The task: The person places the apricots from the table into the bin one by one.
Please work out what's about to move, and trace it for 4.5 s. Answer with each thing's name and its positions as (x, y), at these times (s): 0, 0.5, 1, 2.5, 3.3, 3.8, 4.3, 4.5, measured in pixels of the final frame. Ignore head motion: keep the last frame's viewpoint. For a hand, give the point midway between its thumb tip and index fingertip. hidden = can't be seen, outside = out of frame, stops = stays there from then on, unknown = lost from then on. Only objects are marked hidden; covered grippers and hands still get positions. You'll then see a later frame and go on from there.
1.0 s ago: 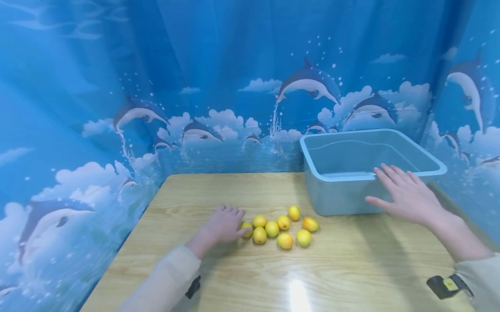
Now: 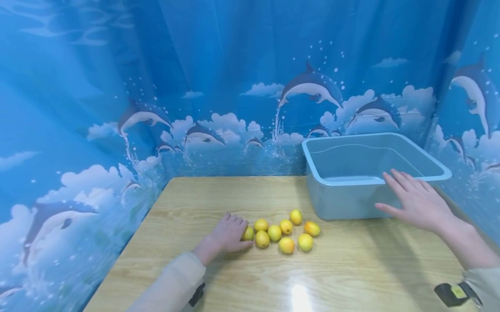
greenish-yellow apricot: (248, 233) (247, 233) (250, 215) (303, 165) (333, 161) (338, 164) hidden hidden
left hand: (250, 234) (248, 235) (251, 217) (302, 169) (333, 163) (337, 167) (333, 165) (323, 168)

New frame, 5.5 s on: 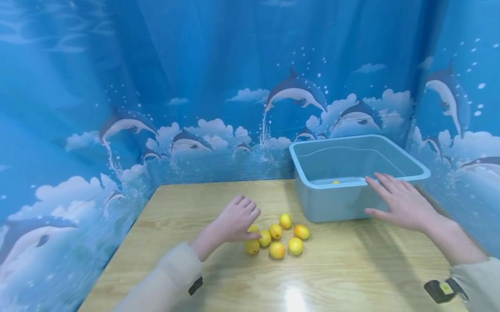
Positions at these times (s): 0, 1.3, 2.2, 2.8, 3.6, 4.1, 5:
yellow apricot: (252, 246) (254, 248) (274, 216) (289, 184) (314, 169) (321, 168) hidden
left hand: (257, 227) (253, 249) (272, 219) (287, 186) (312, 172) (318, 170) (314, 169)

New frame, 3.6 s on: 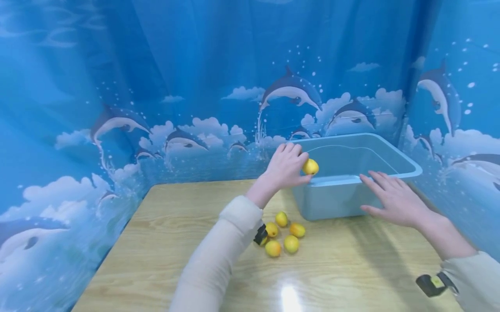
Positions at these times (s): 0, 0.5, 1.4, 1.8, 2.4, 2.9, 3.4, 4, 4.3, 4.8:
left hand: (307, 171) (313, 168) (310, 167) (295, 172) (272, 191) (257, 210) (247, 224) (246, 231) stops

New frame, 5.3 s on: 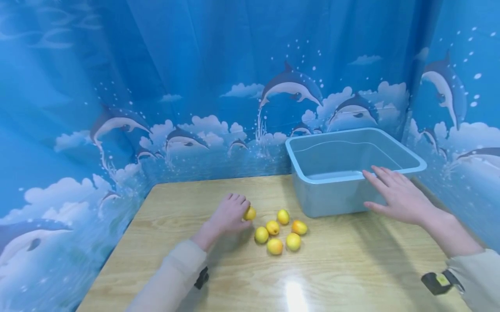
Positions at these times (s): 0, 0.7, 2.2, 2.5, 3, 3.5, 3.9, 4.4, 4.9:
yellow apricot: (249, 213) (262, 192) (321, 156) (322, 162) (323, 175) stops
left hand: (248, 217) (261, 194) (317, 160) (315, 159) (282, 174) (259, 199) (255, 220) (258, 235) (258, 234)

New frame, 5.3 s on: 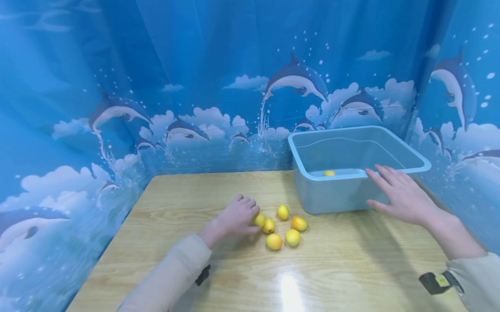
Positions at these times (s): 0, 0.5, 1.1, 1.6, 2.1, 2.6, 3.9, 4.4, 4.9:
greenish-yellow apricot: (258, 219) (261, 208) (269, 192) (278, 178) (293, 164) (315, 160) hidden hidden hidden
left hand: (256, 222) (260, 212) (267, 195) (276, 181) (291, 167) (312, 164) (282, 183) (266, 206) (263, 222)

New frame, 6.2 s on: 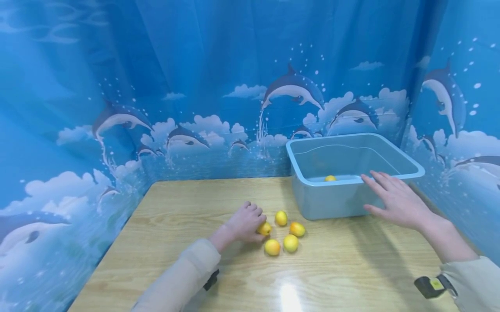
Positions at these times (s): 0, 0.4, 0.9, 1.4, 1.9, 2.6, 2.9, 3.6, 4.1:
orange-yellow apricot: (265, 229) (265, 219) (267, 205) (280, 184) (298, 174) (320, 164) (326, 175) hidden hidden
left hand: (263, 231) (262, 222) (264, 209) (277, 188) (294, 177) (316, 168) (322, 167) (304, 176) (282, 193)

